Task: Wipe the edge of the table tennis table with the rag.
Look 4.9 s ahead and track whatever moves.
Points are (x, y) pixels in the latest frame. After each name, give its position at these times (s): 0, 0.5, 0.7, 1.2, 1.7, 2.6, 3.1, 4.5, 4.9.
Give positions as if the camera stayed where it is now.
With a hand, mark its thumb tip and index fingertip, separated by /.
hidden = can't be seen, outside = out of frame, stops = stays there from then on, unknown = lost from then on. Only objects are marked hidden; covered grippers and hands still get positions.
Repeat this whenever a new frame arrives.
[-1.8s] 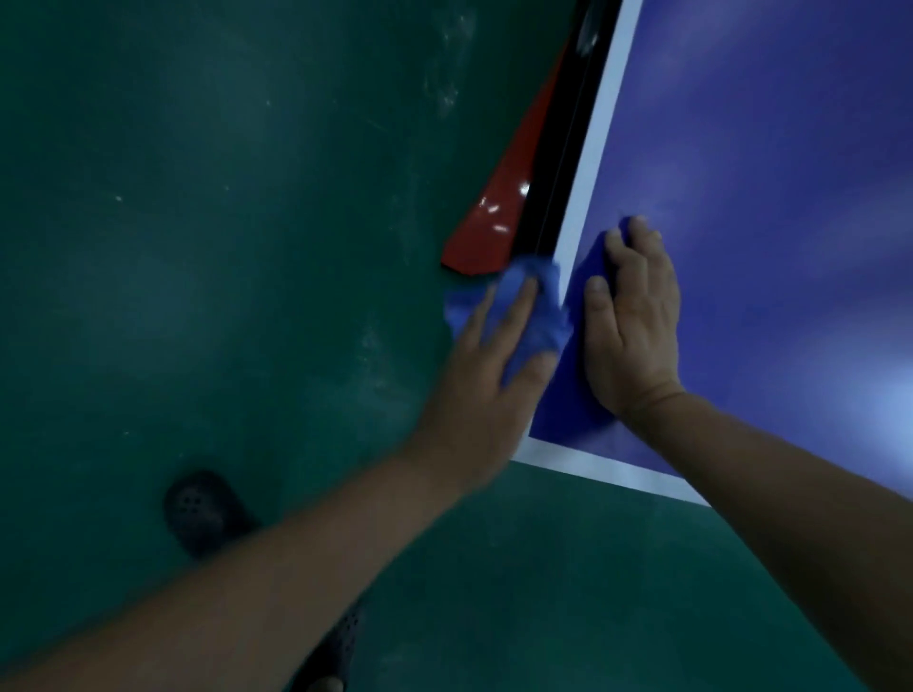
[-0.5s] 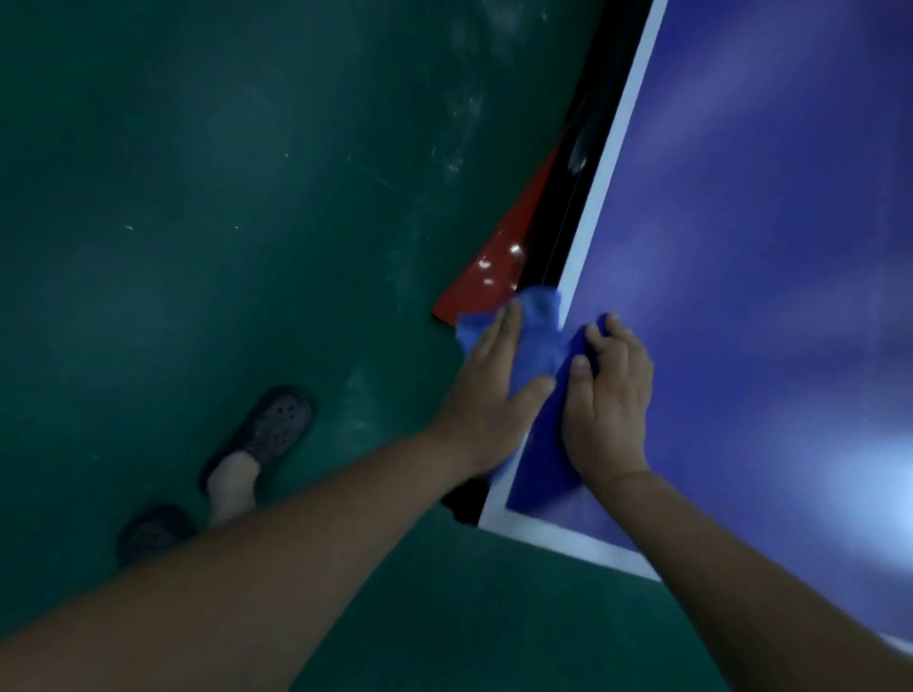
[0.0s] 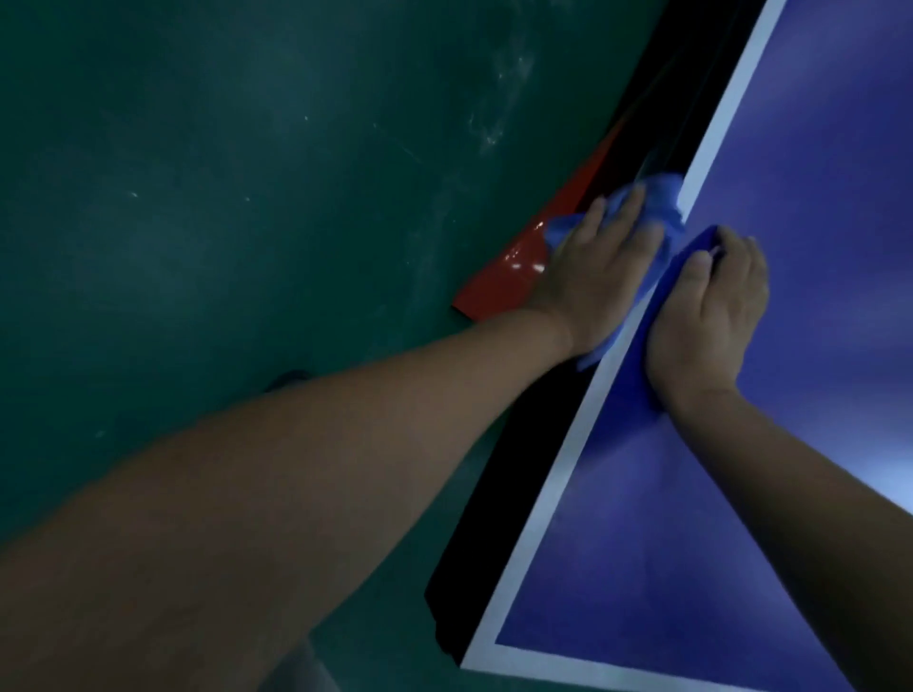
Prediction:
blue rag: (628, 240) (588, 293) (607, 253) (632, 188) (591, 278) (661, 128) (713, 27) (691, 61) outside
left hand: (646, 248)/(632, 209) (587, 293)/(588, 261) (602, 253)/(594, 203) (636, 182)/(627, 165) (597, 272)/(614, 243) (664, 138)/(676, 114) (715, 6)/outside (713, 48)/(703, 32) outside
right hand: (714, 258)/(728, 233) (714, 266)/(733, 237) (711, 266)/(729, 238) (704, 262)/(725, 238) (757, 163)/(746, 175) (791, 72)/(806, 68) (792, 68)/(807, 64) (784, 73)/(796, 74) outside/(823, 0)

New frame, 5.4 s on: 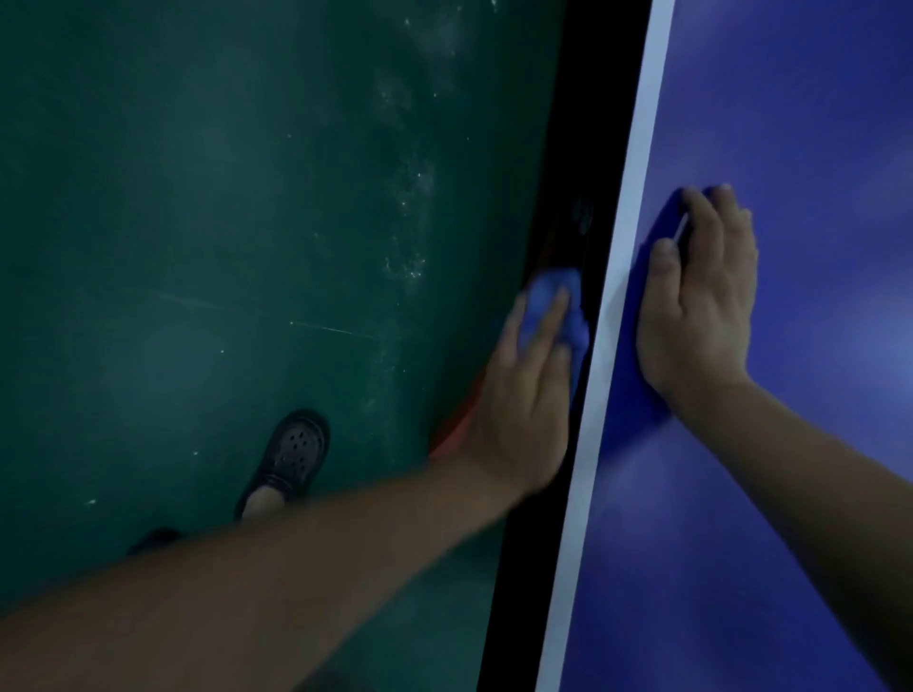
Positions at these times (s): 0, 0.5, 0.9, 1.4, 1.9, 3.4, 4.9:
blue rag: (552, 328) (559, 381) (572, 289) (610, 144) (575, 320) (609, 77) (605, 98)
left hand: (561, 336)/(569, 279) (612, 401)/(580, 317) (632, 319)/(583, 229) (655, 147)/(609, 82) (621, 345)/(598, 264) (651, 90)/(627, 32) (660, 101)/(624, 46)
right hand: (674, 242)/(696, 193) (673, 242)/(693, 193) (675, 242)/(694, 193) (674, 241)/(693, 192) (674, 244)/(692, 193) (704, 49)/(722, 10) (704, 50)/(710, 18)

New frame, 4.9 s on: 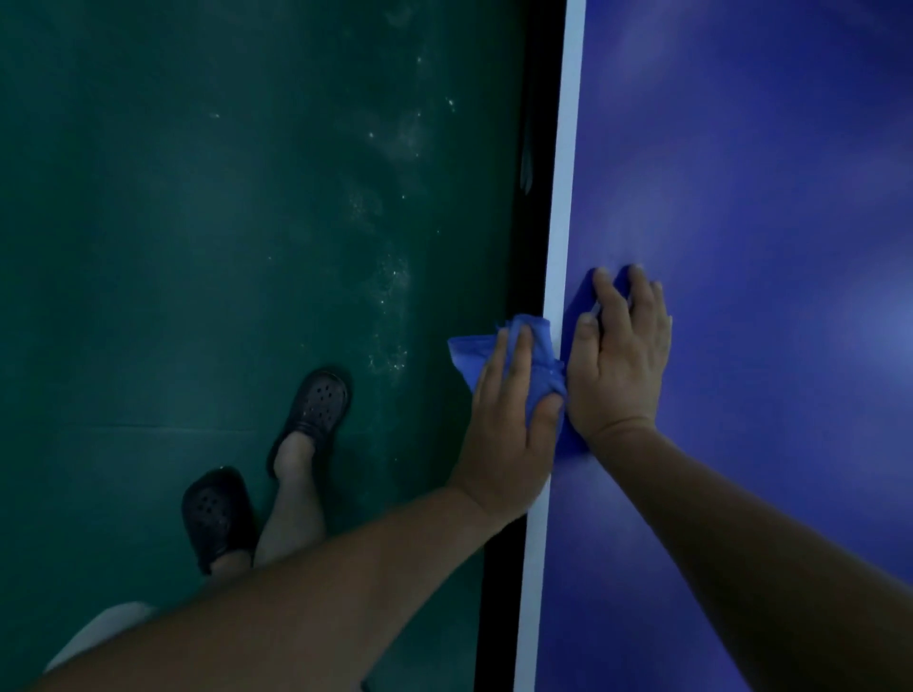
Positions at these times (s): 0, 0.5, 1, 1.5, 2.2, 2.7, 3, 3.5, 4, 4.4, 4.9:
blue rag: (514, 374) (518, 290) (545, 83) (536, 128) (532, 170) (538, 132) (536, 104) outside (489, 18) outside (522, 75)
left hand: (556, 385)/(526, 323) (566, 307)/(531, 247) (570, 60)/(532, 45) (563, 116)/(530, 88) (565, 162)/(530, 124) (570, 135)/(538, 94) (574, 112)/(537, 70) outside outside/(478, 1) outside (542, 64)/(535, 57)
right hand: (595, 316)/(603, 273) (618, 88)/(629, 70) (613, 89)/(626, 59) (613, 86)/(627, 59) (610, 88)/(621, 63) outside outside outside outside outside outside

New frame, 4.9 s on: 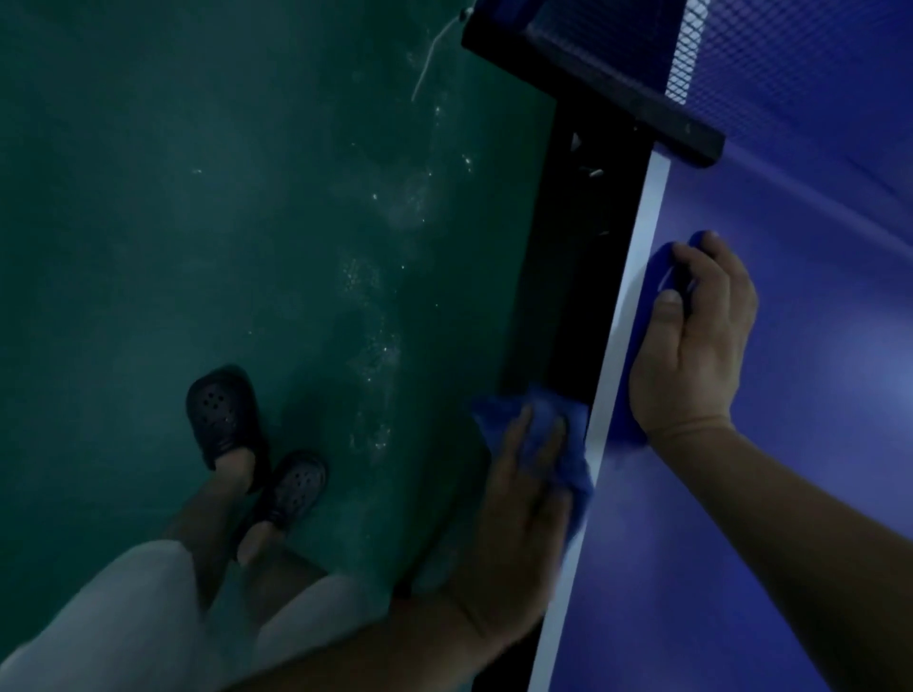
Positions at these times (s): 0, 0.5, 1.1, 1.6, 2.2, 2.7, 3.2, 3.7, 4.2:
blue rag: (539, 451) (580, 315) (600, 276) (421, 170) outside outside outside outside outside
left hand: (564, 470)/(559, 407) (616, 327)/(603, 263) (637, 291)/(608, 244) (427, 151)/(424, 155) outside outside outside outside outside
right hand: (676, 298)/(683, 253) (677, 298)/(683, 255) (674, 293)/(680, 251) (597, 264)/(624, 238) outside outside outside outside outside

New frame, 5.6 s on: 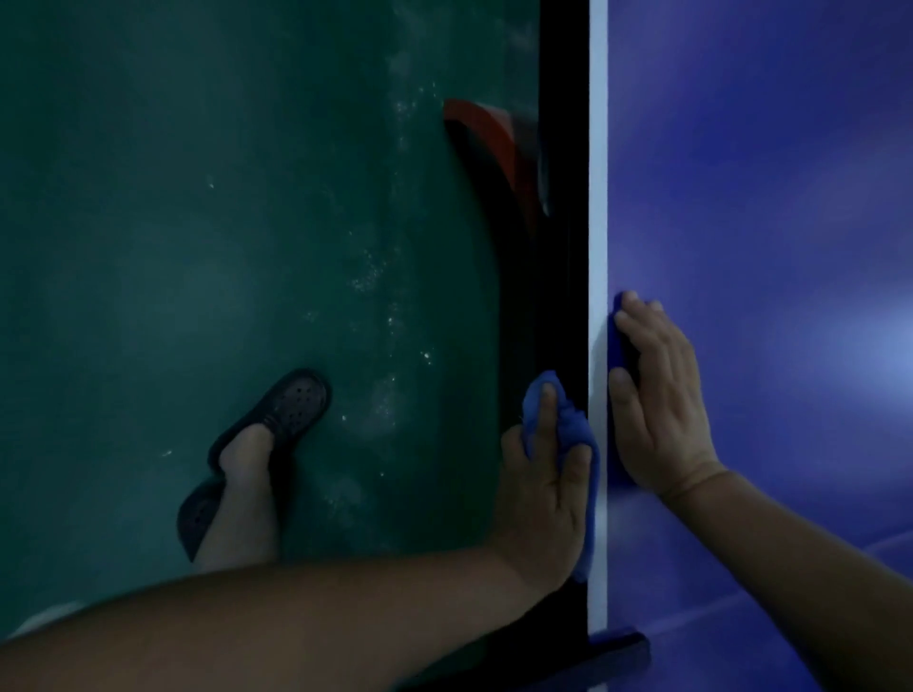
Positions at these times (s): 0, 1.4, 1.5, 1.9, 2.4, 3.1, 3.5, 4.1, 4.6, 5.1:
blue rag: (559, 449) (549, 153) (549, 223) (551, 108) (556, 184) outside outside outside outside outside
left hand: (589, 452)/(549, 384) (556, 127)/(542, 97) (560, 212)/(547, 175) (558, 100)/(549, 71) (613, 148)/(559, 148) outside outside outside outside outside
right hand: (618, 364)/(621, 315) (635, 197)/(645, 160) (635, 200)/(645, 159) (635, 197)/(645, 157) (636, 196)/(640, 169) outside outside outside outside outside

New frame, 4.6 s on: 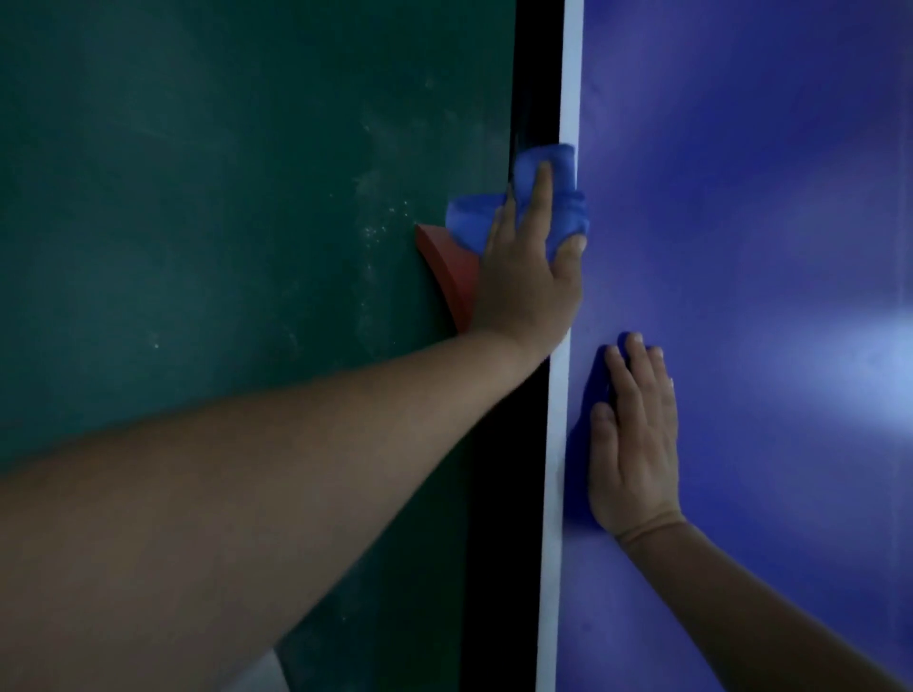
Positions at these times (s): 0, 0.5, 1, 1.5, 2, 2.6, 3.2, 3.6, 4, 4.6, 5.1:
blue rag: (528, 217) (524, 235) (520, 257) (521, 187) outside outside (531, 94) outside outside outside outside
left hand: (571, 230)/(536, 166) (574, 243)/(532, 182) (584, 286)/(552, 215) (580, 204)/(538, 139) outside outside (595, 114)/(547, 41) outside outside outside outside
right hand: (610, 402)/(621, 346) (612, 347)/(611, 313) (618, 65)/(628, 20) (613, 66)/(621, 19) (611, 69)/(621, 20) (608, 63)/(619, 15) outside outside outside outside outside

